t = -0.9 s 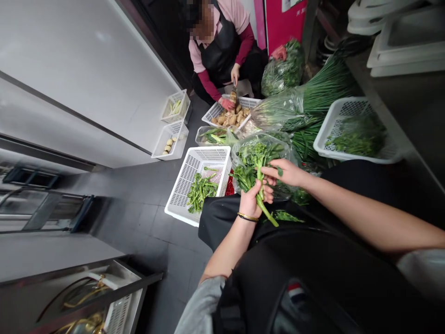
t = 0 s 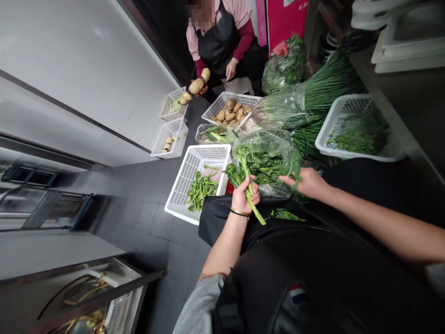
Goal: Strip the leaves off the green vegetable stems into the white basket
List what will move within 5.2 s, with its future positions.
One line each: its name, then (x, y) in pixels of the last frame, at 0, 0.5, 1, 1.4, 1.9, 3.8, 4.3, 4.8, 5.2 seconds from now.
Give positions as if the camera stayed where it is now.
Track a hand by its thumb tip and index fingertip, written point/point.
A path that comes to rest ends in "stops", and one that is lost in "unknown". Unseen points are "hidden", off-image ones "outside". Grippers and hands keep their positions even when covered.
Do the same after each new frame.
bunch of leafy green stems: (245, 179) (261, 185) (259, 183) (252, 186) (253, 185) (177, 173) (254, 166) (250, 173) (258, 173)
left hand: (249, 176)/(254, 178) (265, 184)/(271, 187) (258, 184)/(268, 188) (255, 180)/(262, 185) (257, 182)/(264, 181) (198, 173)/(198, 171) (261, 175)/(263, 178) (255, 176)/(256, 181) (259, 178)/(262, 182)
right hand: (278, 190)/(288, 192) (262, 161)/(275, 167) (274, 196)/(277, 191) (262, 198)/(267, 200) (263, 200)/(267, 199) (312, 136)/(328, 128) (262, 169)/(268, 175) (256, 181)/(265, 186) (257, 166)/(267, 173)

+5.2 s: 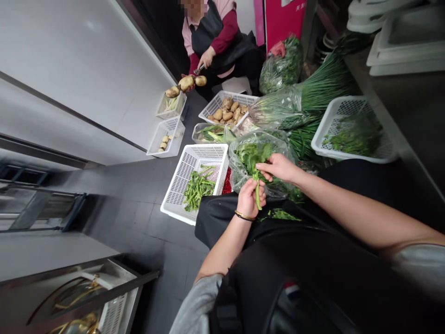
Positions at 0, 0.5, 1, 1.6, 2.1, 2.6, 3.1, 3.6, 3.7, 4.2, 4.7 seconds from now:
bunch of leafy green stems: (256, 173) (256, 175) (253, 176) (256, 175) (255, 177) (249, 179) (258, 183) (262, 185) (255, 185) (254, 184) (259, 182)
left hand: (257, 179)/(260, 183) (257, 181)/(265, 187) (250, 180)/(258, 186) (255, 181)/(262, 190) (254, 179)/(261, 186) (248, 177)/(254, 184) (254, 180)/(262, 189) (258, 182)/(262, 188) (251, 180)/(257, 187) (252, 181)/(257, 188) (258, 183)/(258, 185)
right hand: (255, 167)/(264, 174) (254, 172)/(263, 180) (257, 173)/(266, 179) (255, 175)/(262, 177) (255, 175)/(263, 184) (287, 193)/(289, 191) (261, 171)/(267, 181) (266, 173)/(262, 170) (265, 190)/(262, 190) (256, 197)/(265, 199) (257, 180)/(268, 183)

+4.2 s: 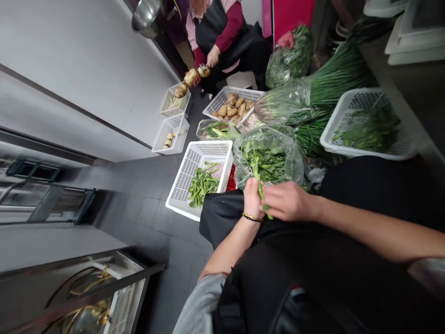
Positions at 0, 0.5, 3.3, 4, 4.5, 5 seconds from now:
bunch of leafy green stems: hidden hidden hidden (271, 159) (251, 160) (227, 150)
left hand: (256, 177)/(260, 184) (262, 179)/(261, 181) (239, 173)/(239, 173) (266, 181)/(259, 150) (252, 162)/(262, 156) (235, 155)/(238, 156)
right hand: (260, 193)/(269, 195) (261, 176)/(273, 179) (270, 144)/(273, 131) (290, 160)/(283, 157) (233, 134)/(238, 130) (261, 169)/(270, 170)

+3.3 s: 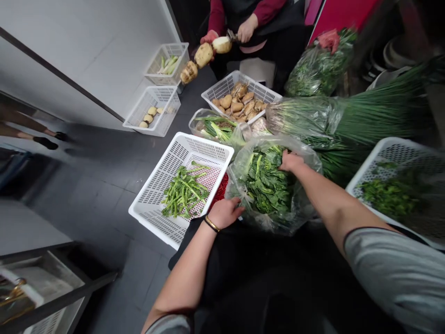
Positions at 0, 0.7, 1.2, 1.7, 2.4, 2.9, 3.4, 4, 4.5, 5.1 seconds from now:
bunch of leafy green stems: hidden (290, 203) (269, 204) (240, 183) (249, 221) (282, 250) (289, 258) (231, 226) (236, 210) (275, 239)
left hand: (243, 209)/(242, 206) (288, 247)/(287, 198) (278, 218)/(286, 204) (252, 195)/(254, 195) (260, 229)/(263, 231) (296, 265)/(289, 258) (301, 271)/(300, 272) (245, 233)/(241, 228) (248, 228)/(240, 221) (297, 257)/(283, 236)
right hand: (278, 169)/(285, 154) (317, 215)/(306, 206) (253, 159)/(260, 153) (271, 208)/(281, 211) (296, 256)/(287, 237) (313, 247)/(299, 241) (325, 285)/(309, 262) (326, 261)/(333, 265) (283, 253)/(275, 229) (318, 260)/(309, 243)

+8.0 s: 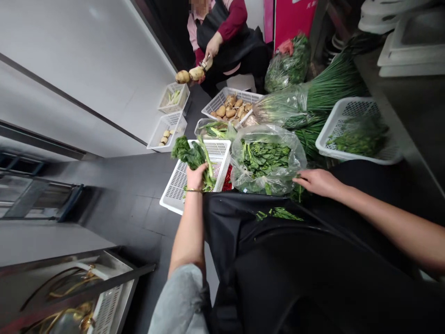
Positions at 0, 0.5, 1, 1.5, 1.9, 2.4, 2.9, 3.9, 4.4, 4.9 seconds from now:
bunch of leafy green stems: (191, 156) (245, 167) (243, 171) (243, 171) (252, 169) (254, 170) (247, 180) (176, 161) (253, 172) (257, 173)
left hand: (207, 159)/(203, 158) (257, 178)/(254, 173) (258, 174)/(252, 174) (250, 172)/(249, 174) (268, 182)/(263, 180) (268, 183)/(261, 182) (258, 176)/(257, 178) (193, 162)/(191, 163) (254, 165)/(260, 162) (259, 175)/(259, 174)
right hand: (295, 183)/(298, 184) (252, 170)/(259, 177) (271, 175)/(266, 175) (275, 176)/(271, 178) (258, 172)/(267, 179) (263, 166)/(275, 177) (274, 185)/(276, 186) (282, 187)/(288, 190) (257, 184)/(265, 182) (263, 166)/(271, 174)

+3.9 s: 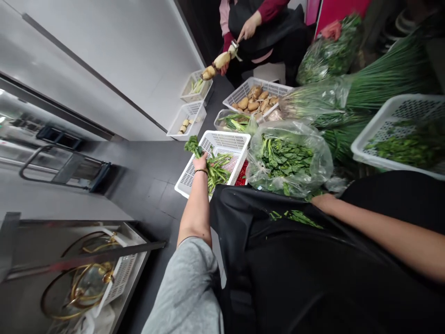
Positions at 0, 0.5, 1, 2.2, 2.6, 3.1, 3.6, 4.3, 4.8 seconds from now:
bunch of leafy green stems: (195, 148) (275, 167) (279, 168) (274, 170) (274, 173) (266, 173) (277, 176) (274, 178) (275, 172)
left hand: (212, 151)/(210, 151) (278, 159)/(284, 157) (281, 171)/(281, 170) (285, 183)/(286, 181) (274, 180)/(284, 180) (273, 180)/(277, 179) (286, 181)/(286, 186) (274, 177)/(284, 179) (281, 174)/(280, 177)
right hand: (303, 188)/(310, 191) (277, 180)/(285, 179) (288, 161)/(295, 171) (284, 168)/(290, 174) (299, 181)/(305, 190) (303, 202)/(306, 199) (291, 175)/(293, 180) (297, 173)/(295, 178) (290, 173)/(286, 173)

